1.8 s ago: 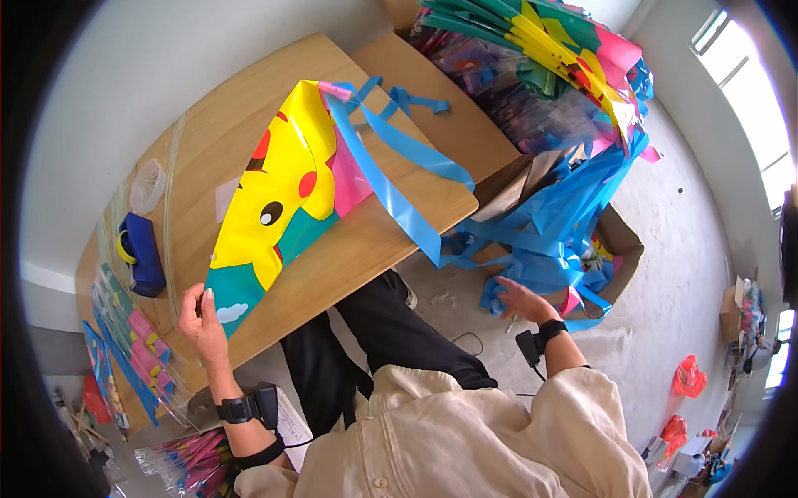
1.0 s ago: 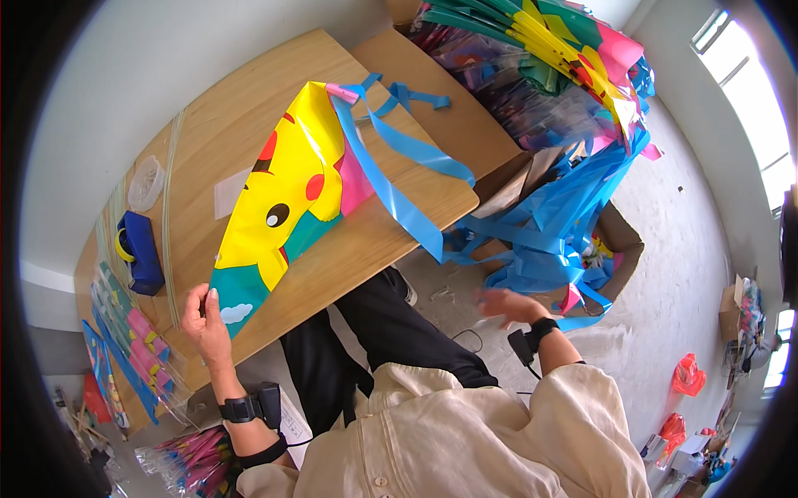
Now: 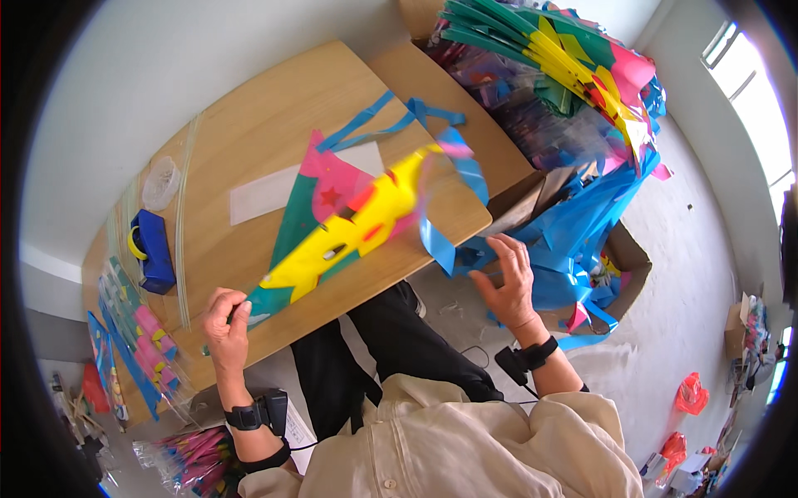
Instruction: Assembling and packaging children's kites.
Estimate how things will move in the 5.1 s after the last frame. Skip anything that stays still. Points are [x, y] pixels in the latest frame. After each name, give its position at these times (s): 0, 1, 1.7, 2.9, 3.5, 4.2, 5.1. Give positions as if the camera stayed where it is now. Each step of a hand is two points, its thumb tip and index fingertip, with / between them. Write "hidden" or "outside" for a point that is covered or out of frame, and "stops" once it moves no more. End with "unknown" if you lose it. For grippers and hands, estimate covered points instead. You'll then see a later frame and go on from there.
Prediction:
colorful Pikachu kite with blue tails: [339, 224] [268, 175] [298, 224] [293, 237] [311, 222] [313, 218] [308, 213]
left hand: [245, 302]/[242, 300] [241, 272]/[243, 262] [275, 315]/[277, 305] [278, 348]/[255, 323] [278, 307]/[263, 284] [389, 189]/[390, 179] [410, 220]/[396, 200]
right hand: [480, 274]/[491, 248] [551, 169]/[563, 129] [440, 259]/[434, 224] [392, 288]/[379, 254] [404, 272]/[408, 236] [403, 273]/[406, 237] [398, 272]/[403, 236]

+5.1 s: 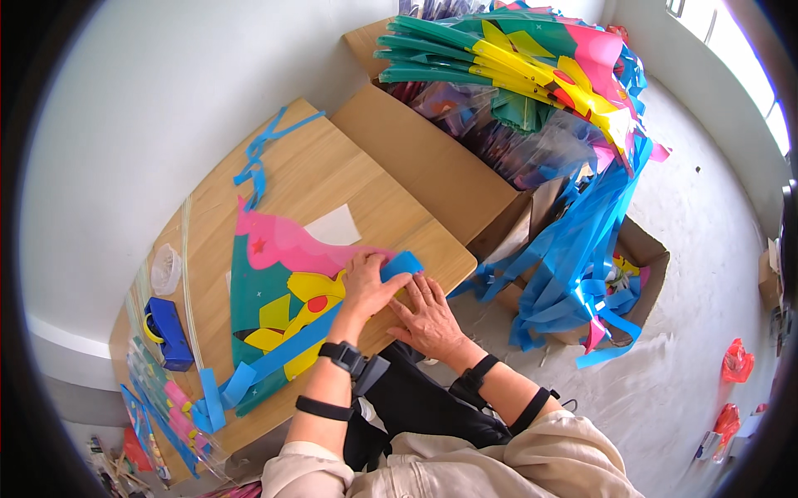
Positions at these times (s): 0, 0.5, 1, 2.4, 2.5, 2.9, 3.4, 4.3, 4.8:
left hand: [395, 276]/[380, 259] [377, 292]/[368, 292] [314, 349]/[307, 344] [214, 400]/[210, 398] [224, 360]/[219, 351] [250, 358]/[227, 337] [311, 379]/[284, 360] unknown
right hand: [391, 331]/[389, 296] [404, 328]/[401, 291] [398, 303]/[405, 259] [307, 398]/[291, 361] [308, 399]/[292, 365] [306, 400]/[294, 366] [308, 389]/[292, 363] [485, 193]/[499, 187] [364, 291]/[370, 284]

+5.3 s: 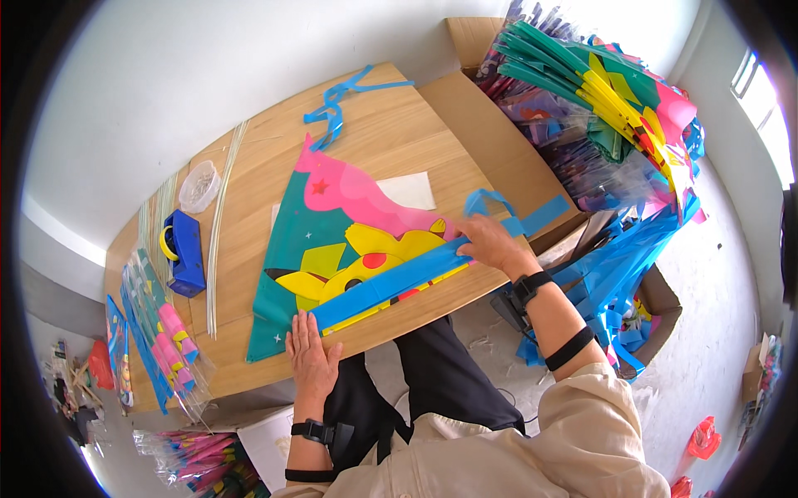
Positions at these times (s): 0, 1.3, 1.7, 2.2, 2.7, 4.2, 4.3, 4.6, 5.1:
left hand: [340, 344]/[309, 316] [340, 345]/[307, 316] [350, 330]/[320, 298] [458, 254]/[456, 259] [454, 265]/[456, 252] [452, 268]/[462, 252] [451, 268]/[462, 252] [439, 268]/[453, 254] [402, 282]/[414, 261]
right hand: [459, 250]/[456, 235] [467, 248]/[476, 235] [464, 253]/[476, 238] [461, 264]/[476, 248] [463, 276]/[462, 274] [448, 287]/[442, 256] [447, 286]/[442, 256] [457, 269]/[458, 250] [453, 246]/[449, 242]

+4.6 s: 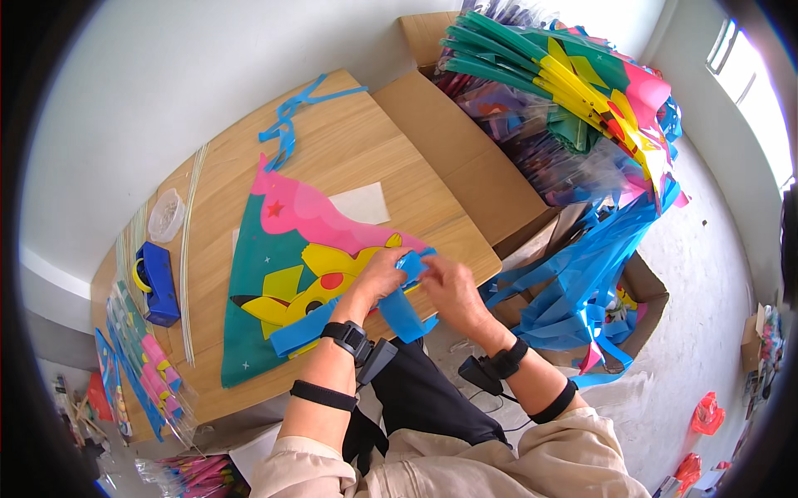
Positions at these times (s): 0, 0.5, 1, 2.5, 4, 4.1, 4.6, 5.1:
left hand: [403, 280]/[417, 263] [367, 297]/[377, 274] [293, 311]/[290, 300] [293, 324]/[293, 316] [298, 344]/[291, 328] [295, 345]/[288, 325] [293, 349]/[286, 334] [277, 326]/[277, 317]
right hand: [419, 281]/[420, 260] [414, 257]/[411, 252] [390, 293]/[403, 275] [373, 300]/[398, 272] [401, 292]/[386, 277] [400, 294]/[386, 279] [401, 274]/[397, 268] [382, 260]/[392, 258]

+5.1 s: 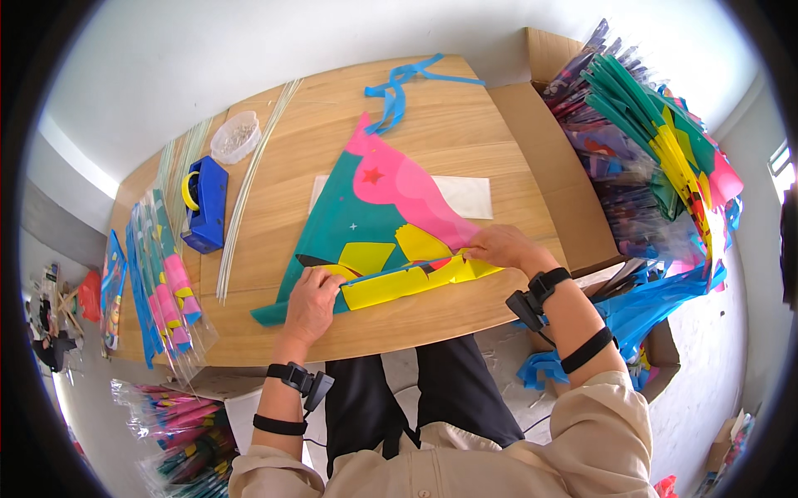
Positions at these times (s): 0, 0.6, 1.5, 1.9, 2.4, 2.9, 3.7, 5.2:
thin pale kite rod: hidden hidden hidden [255, 171] [404, 270] [424, 266] [381, 266] [384, 284]
left hand: [338, 289]/[342, 280] [347, 283]/[344, 280] [240, 254]/[232, 252] [228, 264]/[227, 257] [283, 308]/[290, 304] [278, 306]/[283, 304] [354, 276]/[352, 274] [340, 297]/[339, 295]
right hand: [465, 254]/[473, 255] [472, 259]/[487, 243] [396, 334]/[392, 290] unknown

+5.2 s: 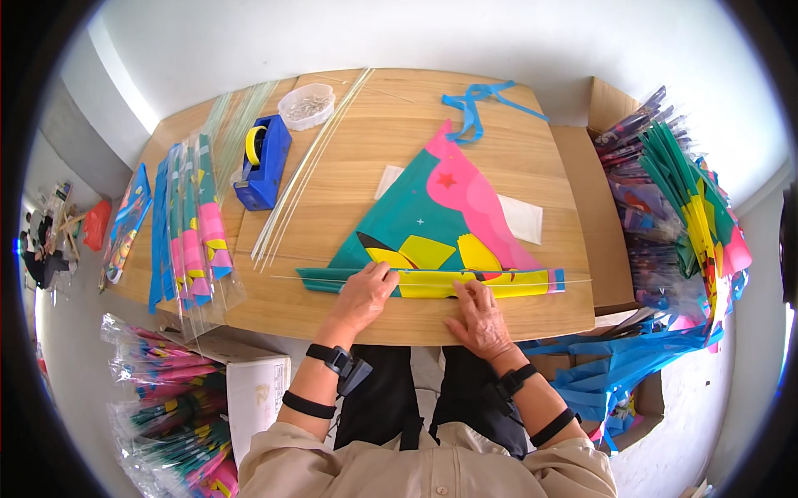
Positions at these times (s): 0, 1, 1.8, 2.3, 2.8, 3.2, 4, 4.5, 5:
small piece of clear tape: hidden hidden [244, 187] [244, 190] [241, 189] [271, 206] [426, 272] [414, 278] hidden
left hand: [388, 285]/[388, 284] [244, 177]/[242, 176] [240, 189]/[238, 192] [242, 194]/[245, 195] [240, 194]/[240, 193] [284, 213]/[283, 216] [426, 277]/[420, 275] [423, 282]/[396, 263] [395, 253]/[378, 259]

